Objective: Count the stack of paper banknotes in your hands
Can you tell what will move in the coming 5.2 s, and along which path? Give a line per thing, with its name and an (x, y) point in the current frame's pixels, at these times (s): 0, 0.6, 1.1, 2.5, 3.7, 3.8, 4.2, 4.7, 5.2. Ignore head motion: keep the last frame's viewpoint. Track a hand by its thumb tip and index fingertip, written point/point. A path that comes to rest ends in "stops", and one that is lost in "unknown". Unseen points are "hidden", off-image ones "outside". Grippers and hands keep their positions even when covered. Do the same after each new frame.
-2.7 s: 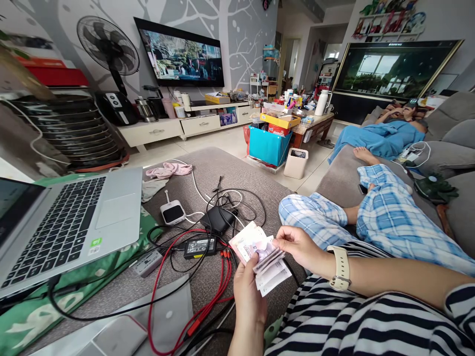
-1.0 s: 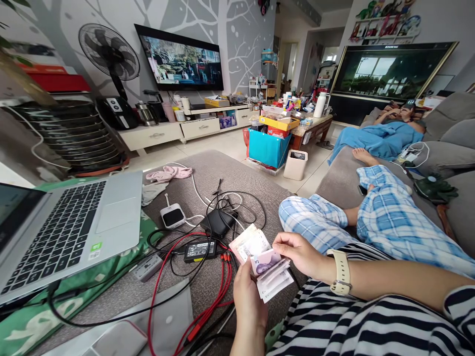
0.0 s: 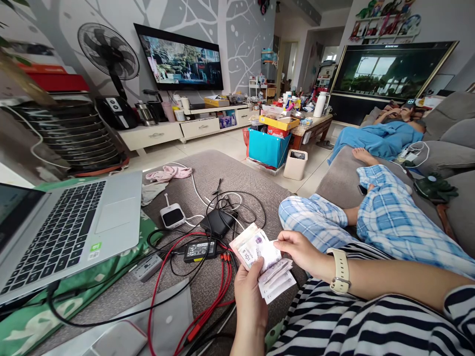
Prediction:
left hand: (264, 258)/(259, 248) (254, 255)/(257, 245) (253, 255)/(257, 246) (257, 256)/(257, 247) (252, 255)/(256, 247) (253, 255)/(256, 247) (257, 256)/(258, 246) (260, 255)/(258, 246) (266, 257)/(261, 248)
right hand: (272, 244)/(279, 251) (272, 243)/(278, 251) (271, 245)/(276, 252) (270, 254)/(277, 252) (271, 246)/(277, 253) (270, 247)/(277, 253) (271, 243)/(277, 253) (270, 256)/(275, 254) (273, 243)/(277, 246)

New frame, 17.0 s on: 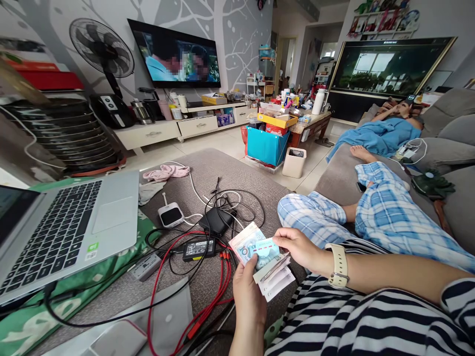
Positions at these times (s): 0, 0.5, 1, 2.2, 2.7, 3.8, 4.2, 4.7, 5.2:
left hand: (260, 255)/(256, 247) (251, 253)/(256, 247) (250, 253)/(256, 247) (261, 255)/(257, 246) (250, 253)/(256, 246) (252, 255)/(257, 247) (249, 253)/(255, 246) (250, 254)/(254, 247) (260, 255)/(256, 245)

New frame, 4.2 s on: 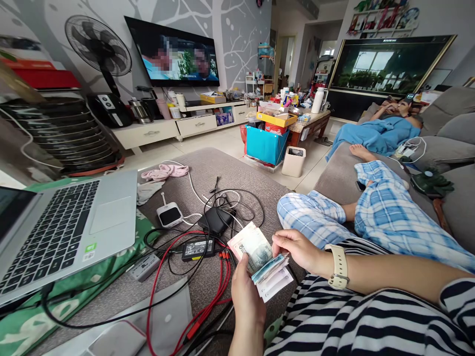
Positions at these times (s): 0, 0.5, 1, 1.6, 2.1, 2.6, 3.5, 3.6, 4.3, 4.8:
left hand: (249, 253)/(254, 246) (249, 254)/(253, 247) (260, 255)/(255, 245) (256, 254)/(254, 245) (249, 254)/(254, 246) (252, 254)/(256, 247) (247, 254)/(251, 248) stops
right hand: (272, 237)/(276, 255) (269, 243)/(275, 257) (270, 239)/(277, 245) (270, 242)/(277, 250) (271, 241)/(277, 250) (271, 241)/(276, 250) (269, 260)/(261, 256) (272, 267)/(259, 259) (276, 282)/(265, 229) (280, 312)/(263, 236)

